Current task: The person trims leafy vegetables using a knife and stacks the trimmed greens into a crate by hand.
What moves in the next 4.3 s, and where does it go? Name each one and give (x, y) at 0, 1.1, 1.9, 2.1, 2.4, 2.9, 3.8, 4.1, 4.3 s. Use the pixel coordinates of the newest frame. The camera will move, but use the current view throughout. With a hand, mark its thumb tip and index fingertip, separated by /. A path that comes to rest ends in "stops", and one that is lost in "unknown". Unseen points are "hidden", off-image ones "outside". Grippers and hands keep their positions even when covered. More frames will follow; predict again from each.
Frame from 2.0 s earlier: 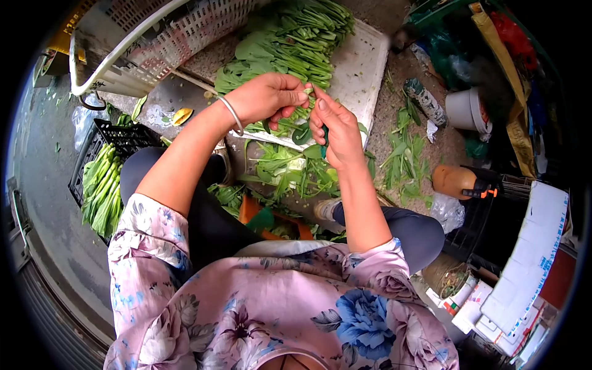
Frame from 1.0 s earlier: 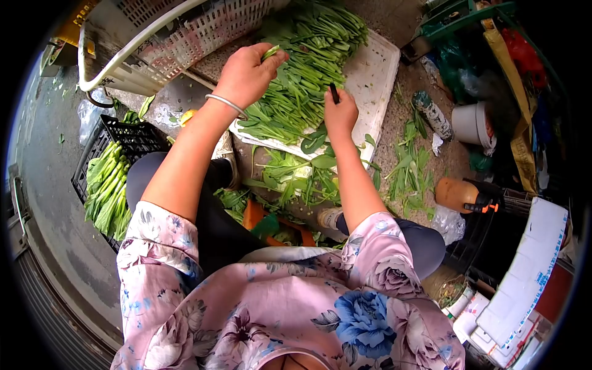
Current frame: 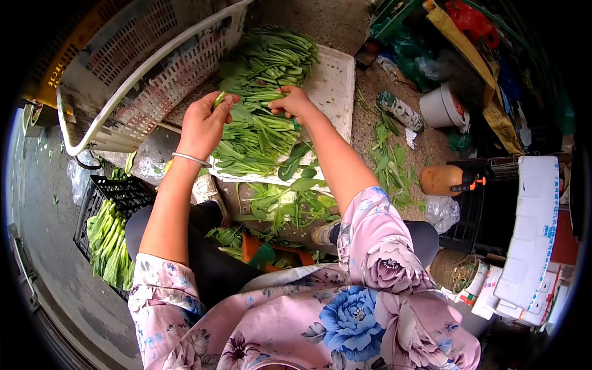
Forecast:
small knife with green handle: (295, 121) hidden (374, 124) (372, 125) (372, 129) (386, 133) (346, 123) (350, 121) (358, 120)
bunch of leafy greens: (259, 109) (292, 133) (317, 154) (320, 151) (321, 151) (311, 148) (306, 130) (306, 134) (306, 144)
thin leafy green stalk: (217, 102) (255, 97) hidden hidden hidden hidden hidden hidden hidden
left hand: (230, 99)/(236, 101) (267, 93)/(269, 94) (341, 138)/(340, 133) (343, 143)/(339, 130) (345, 141)/(343, 130) (337, 135)/(333, 119) (331, 133)/(326, 105) (333, 135)/(326, 108) (334, 140)/(329, 119)
right hand: (267, 102)/(276, 93) (326, 117)/(323, 103) (351, 131)/(354, 106) (353, 132)/(354, 109) (354, 132)/(356, 114) (367, 128)/(368, 116) (345, 132)/(347, 107) (351, 130)/(349, 109) (360, 128)/(355, 110)

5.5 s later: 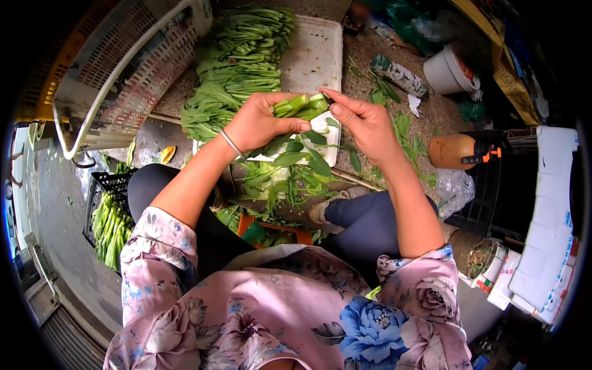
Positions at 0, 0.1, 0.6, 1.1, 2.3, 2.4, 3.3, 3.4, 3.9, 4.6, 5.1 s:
small knife with green handle: (329, 100) (341, 92) (311, 98) (338, 88) (327, 98) (323, 99) (324, 96) (326, 93) (343, 94) (322, 99) (384, 92)
bunch of leafy greens: (285, 122) (286, 122) (274, 124) (278, 122) (273, 154) (272, 153) (275, 156) (276, 154) (281, 145) (277, 147) (277, 149)
long green leaf: hidden hidden hidden hidden hidden hidden hidden hidden hidden (300, 139) (395, 151)
left hand: (306, 128)/(310, 102) (307, 126)/(309, 103) (310, 118)/(308, 98) (309, 119)/(307, 98) (307, 123)/(311, 122) (307, 126)/(310, 123) (288, 117)/(298, 118) (284, 116)/(296, 113) (290, 106)/(296, 102) (295, 107)/(300, 108) (289, 109)/(297, 113)
right hand: (331, 110)/(322, 95) (335, 103)/(331, 89) (310, 107)/(306, 88) (330, 98)/(332, 79) (302, 98)/(300, 94) (299, 101)/(296, 98) (302, 106)/(298, 97) (305, 104)/(300, 94) (318, 91)/(326, 80) (304, 101)/(306, 104) (372, 83)/(371, 96)

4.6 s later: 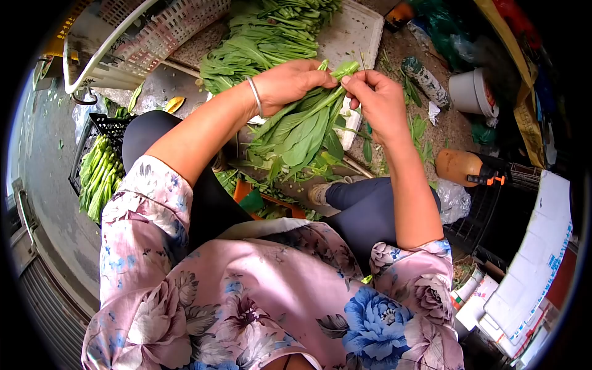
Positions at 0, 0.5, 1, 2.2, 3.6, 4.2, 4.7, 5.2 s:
small knife with green handle: (364, 81) (425, 93) (360, 88) (362, 83) (339, 87) (342, 91) (347, 107) (345, 116)
bunch of leafy greens: (305, 117) (304, 120) (307, 123) (305, 131) (303, 122) (292, 117) (283, 117) (280, 124)
long green leaf: (331, 116) (422, 152) hidden hidden hidden hidden hidden hidden
left hand: (336, 81)/(338, 84) (328, 82)/(334, 88) (332, 80)/(336, 86) (328, 109)/(337, 100) (318, 93)/(325, 80) (311, 92)/(323, 83) (304, 100)/(318, 94) (301, 109)/(316, 103)
right hand: (346, 79)/(346, 82) (416, 81)/(411, 93) (349, 89)/(353, 66) (342, 86)/(346, 83) (326, 94)/(330, 69) (337, 100)/(337, 71) (339, 116)/(335, 89) (340, 126)/(332, 105)

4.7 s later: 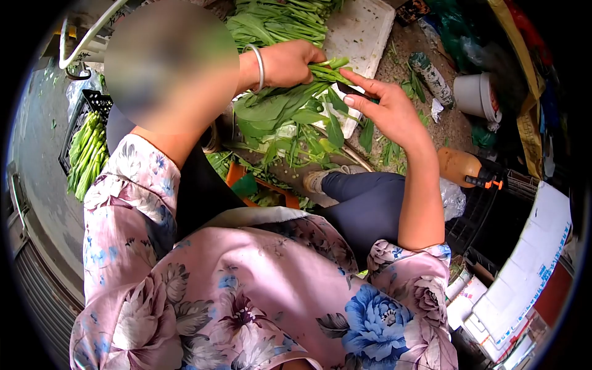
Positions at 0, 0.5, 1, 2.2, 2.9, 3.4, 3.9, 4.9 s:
small knife with green handle: (355, 92) (352, 102) (353, 104) (343, 107) (344, 87) (349, 95) (309, 189) (365, 105)
bunch of leafy greens: (287, 98) (283, 105) (282, 108) (277, 118) (289, 111) (318, 77) (300, 43) (325, 102)
left hand: (311, 82)/(325, 77) (307, 91)/(322, 86) (307, 93)/(321, 88) (299, 108)/(312, 107) (313, 98)/(322, 90) (329, 42)/(346, 42) (300, 6)/(316, 6) (336, 50)/(347, 58)
right hand: (347, 101)/(344, 73) (347, 111)/(340, 89) (345, 114)/(338, 91) (337, 115)/(330, 98) (340, 95)/(330, 71) (343, 103)/(330, 77) (306, 208)/(300, 183) (359, 52)/(357, 56)

